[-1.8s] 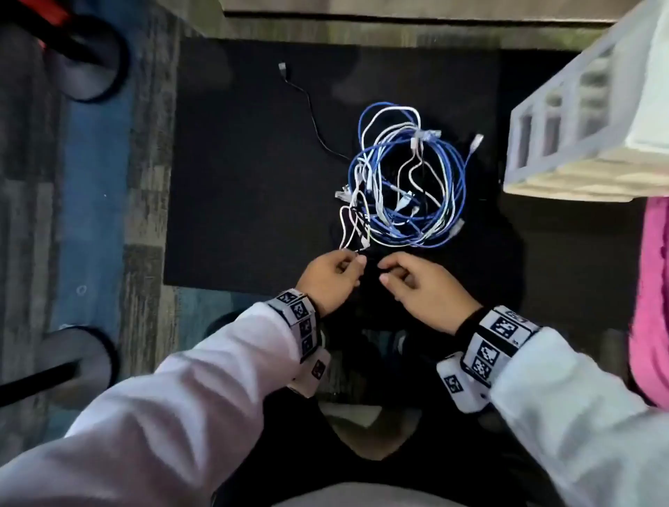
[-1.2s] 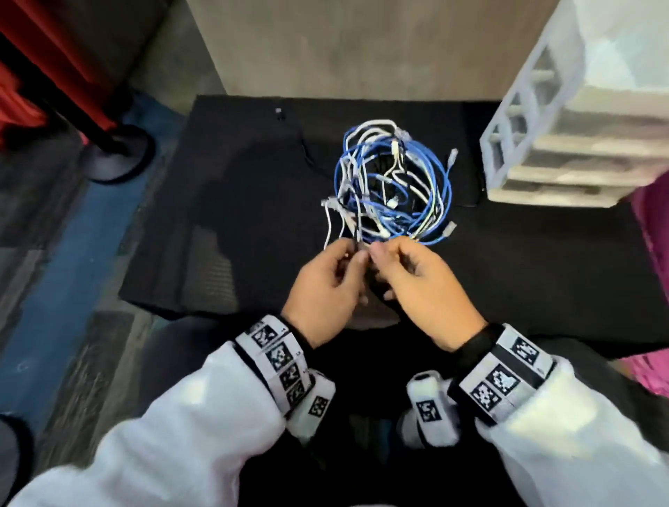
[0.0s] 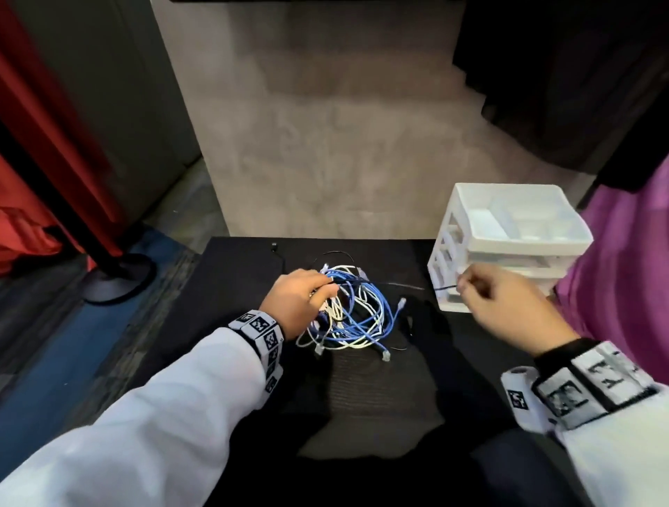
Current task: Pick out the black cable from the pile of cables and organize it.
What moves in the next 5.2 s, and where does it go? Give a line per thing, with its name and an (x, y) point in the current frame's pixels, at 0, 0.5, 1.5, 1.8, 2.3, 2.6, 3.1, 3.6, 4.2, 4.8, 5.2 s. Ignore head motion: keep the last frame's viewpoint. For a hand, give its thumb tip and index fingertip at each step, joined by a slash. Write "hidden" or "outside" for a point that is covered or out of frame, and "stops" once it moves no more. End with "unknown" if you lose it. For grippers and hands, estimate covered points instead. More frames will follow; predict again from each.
blue cable bundle: (353, 308) (361, 328) (346, 319) (343, 315) (367, 292) (403, 336) (403, 336) (403, 336) (378, 332) (382, 342) (374, 329)
black cable: (429, 289) (359, 292) (446, 314) (435, 319) (407, 240) (420, 255) (395, 269) (414, 252) (410, 257) (376, 277) (401, 204)
white cable: (332, 312) (344, 339) (344, 327) (339, 331) (328, 286) (313, 312) (300, 303) stops
left hand: (334, 285)/(329, 296) (352, 305)/(345, 311) (339, 316)/(334, 319) (344, 349)/(336, 335) (309, 284)/(308, 285) (291, 298)/(292, 302) (389, 379)/(389, 332) (372, 340)/(368, 328) (365, 281)/(362, 287) (374, 284)/(372, 283) (356, 308)/(352, 312)
right hand: (461, 286)/(460, 291) (358, 277)/(367, 288) (376, 335)/(356, 304) (351, 323)/(352, 323) (415, 233)/(418, 235) (445, 244)/(447, 250) (400, 263)/(399, 271) (434, 239)/(432, 244) (435, 244)/(430, 248) (386, 273)/(384, 280) (426, 141)/(419, 159)

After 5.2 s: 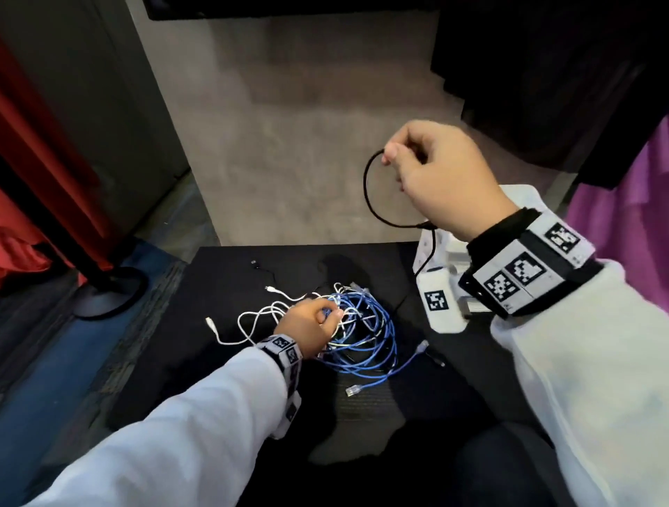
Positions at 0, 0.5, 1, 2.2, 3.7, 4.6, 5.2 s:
black cable: (374, 209) (387, 238) (468, 344) (505, 344) (473, 372) stops
black cable: (272, 277) (272, 277) (272, 277) (272, 277) (272, 277) (317, 191) (369, 161)
left hand: (342, 312)/(339, 316) (381, 278)/(381, 297) (399, 377)/(398, 371) (444, 335)/(434, 316) (300, 320)/(296, 321) (303, 267)/(298, 278) (341, 278)/(341, 271)
right hand: (394, 148)/(388, 165) (397, 221)/(396, 232) (475, 287)/(475, 295) (531, 326)/(526, 329) (347, 327)/(347, 304) (372, 181)/(368, 166) (431, 155)/(429, 142)

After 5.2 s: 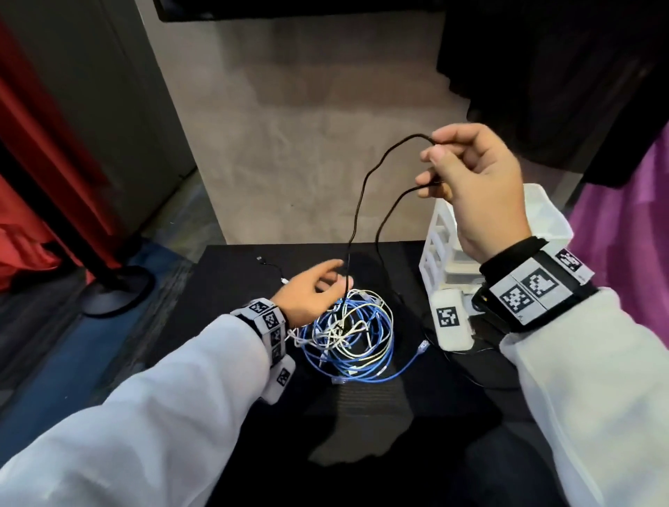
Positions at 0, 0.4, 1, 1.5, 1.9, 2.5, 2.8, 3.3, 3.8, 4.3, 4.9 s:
blue cable bundle: (351, 335) (351, 335) (354, 346) (334, 320) (331, 320) (341, 323) (344, 314) (343, 316) (335, 315) stops
black cable: (387, 155) (356, 157) (345, 199) (393, 200) (401, 203) (347, 239) (353, 197) (416, 216) (500, 286) (505, 325) (528, 273)
white cable: (340, 326) (340, 326) (339, 294) (326, 292) (324, 302) (348, 315) (334, 338) (323, 340) stops
left hand: (346, 276)/(346, 269) (315, 206)/(332, 219) (352, 306)/(350, 299) (322, 305)/(312, 253) (323, 266)/(327, 267) (335, 274)/(345, 271) (324, 299)/(322, 305) (325, 300)/(329, 294) (360, 341)/(370, 319) (421, 410)/(407, 400) (465, 315)/(480, 324)
right hand: (437, 153)/(436, 141) (397, 230)/(385, 224) (346, 225)/(340, 243) (401, 189)/(389, 204) (417, 185)/(403, 201) (329, 250)/(332, 260) (360, 161)/(356, 184) (433, 166)/(433, 190) (514, 275)/(516, 292) (497, 333)/(497, 344) (529, 266)/(522, 279)

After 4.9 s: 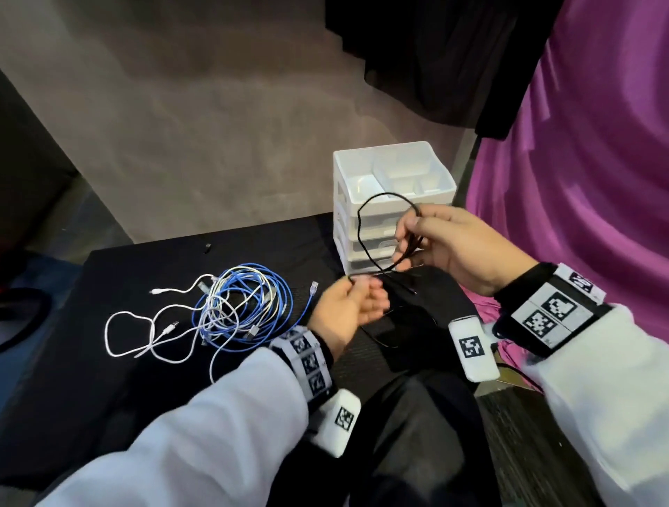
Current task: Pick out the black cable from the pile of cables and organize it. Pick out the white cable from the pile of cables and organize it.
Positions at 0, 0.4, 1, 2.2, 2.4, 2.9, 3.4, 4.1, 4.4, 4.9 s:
blue cable bundle: (244, 307) (244, 307) (244, 307) (244, 307) (244, 307) (244, 307) (239, 345) (230, 365) (221, 308) (216, 282)
black cable: (382, 235) (409, 310) (400, 315) stops
white cable: (223, 329) (223, 329) (223, 329) (220, 352) (245, 345) (264, 257) (270, 268) (279, 233) (294, 242) (285, 252)
white cable: (240, 303) (240, 303) (240, 303) (240, 303) (240, 303) (240, 303) (166, 317) (197, 355) (210, 302) (207, 300)
left hand: (365, 282)/(378, 288) (336, 328)/(341, 315) (351, 343)/(347, 342) (232, 354)/(229, 356) (260, 362)/(265, 352) (227, 317)/(233, 332) (240, 303)/(242, 318) (226, 314)/(230, 324) (191, 265)/(194, 265) (188, 264)/(193, 269)
right hand: (405, 225)/(399, 239) (418, 310)/(412, 305) (431, 331)/(445, 291) (273, 351)/(278, 347) (241, 344)/(249, 352) (292, 239)/(280, 256) (267, 305)/(281, 269) (275, 210)/(266, 236) (312, 214)/(304, 236) (307, 236)/(329, 202)

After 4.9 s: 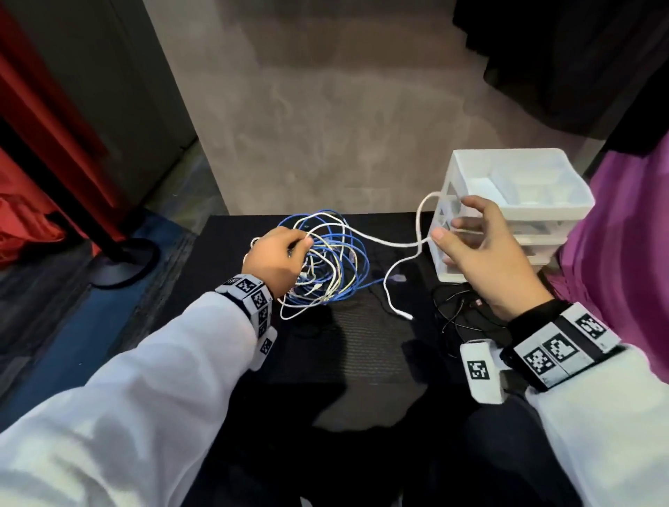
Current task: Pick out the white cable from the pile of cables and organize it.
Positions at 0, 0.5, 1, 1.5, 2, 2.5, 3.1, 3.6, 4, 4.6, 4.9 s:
blue cable bundle: (326, 259) (322, 285) (336, 269) (324, 282) (292, 286) (287, 287) stops
white cable: (413, 240) (339, 258) (364, 211) (390, 231) (413, 186) (389, 187) (378, 250) (296, 283) (181, 269) (209, 280) (193, 281)
white cable: (317, 274) (314, 306) (318, 274) (308, 287) (288, 293) (257, 294) stops
left hand: (307, 238)/(309, 244) (330, 265)/(330, 261) (311, 239)/(304, 238) (299, 260)/(300, 251) (269, 272)/(258, 276) (364, 267)/(347, 241) (366, 278)/(363, 272) (307, 266)/(310, 270) (182, 239)/(201, 252) (218, 258)/(214, 265) (200, 256)/(195, 260)
right hand: (434, 229)/(459, 199) (331, 263)/(331, 257) (366, 206)/(366, 213) (385, 224)/(383, 231) (427, 149)/(423, 160) (402, 156)/(398, 170) (437, 211)/(434, 219) (324, 316)/(322, 320) (272, 324)/(271, 290) (332, 334)/(309, 294) (323, 334)/(306, 301)

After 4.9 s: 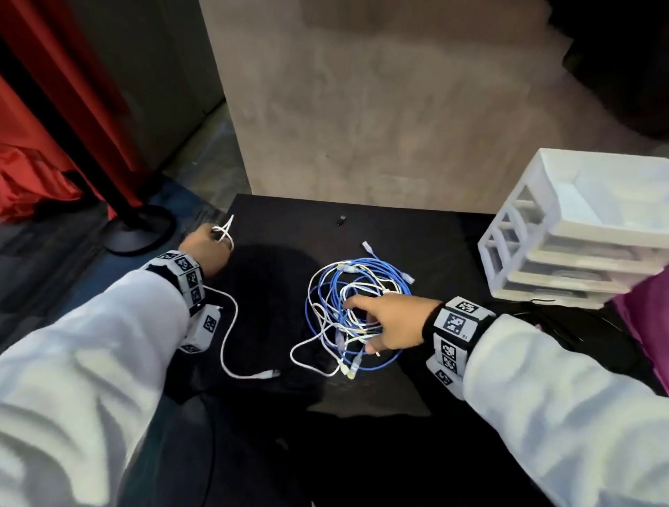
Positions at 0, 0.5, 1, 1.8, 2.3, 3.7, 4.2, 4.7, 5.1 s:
blue cable bundle: (355, 308) (355, 308) (355, 308) (355, 308) (355, 308) (402, 326) (419, 345) stops
white cable: (222, 272) (247, 284) (252, 279) (267, 263) stops
white cable: (340, 316) (340, 316) (340, 316) (340, 316) (432, 342) (432, 294) (614, 401) (573, 412) (568, 409)
small black connector: (342, 220) (342, 220) (346, 233) (542, 300) (548, 319) hidden hidden hidden hidden
left hand: (229, 242)/(223, 245) (255, 258)/(247, 241) (267, 269)/(265, 255) (278, 268)/(271, 246) (348, 326)/(340, 311) (301, 223)/(303, 228) (390, 278)/(398, 281) (386, 285)/(394, 289) (349, 281)/(366, 292)
right hand: (363, 347)/(344, 305) (340, 241)/(342, 226) (355, 241)/(345, 238) (531, 314)/(533, 308) (552, 333)/(551, 328) (437, 347)/(436, 347) (418, 292)/(438, 255) (393, 342)/(393, 340) (441, 301)/(437, 306)

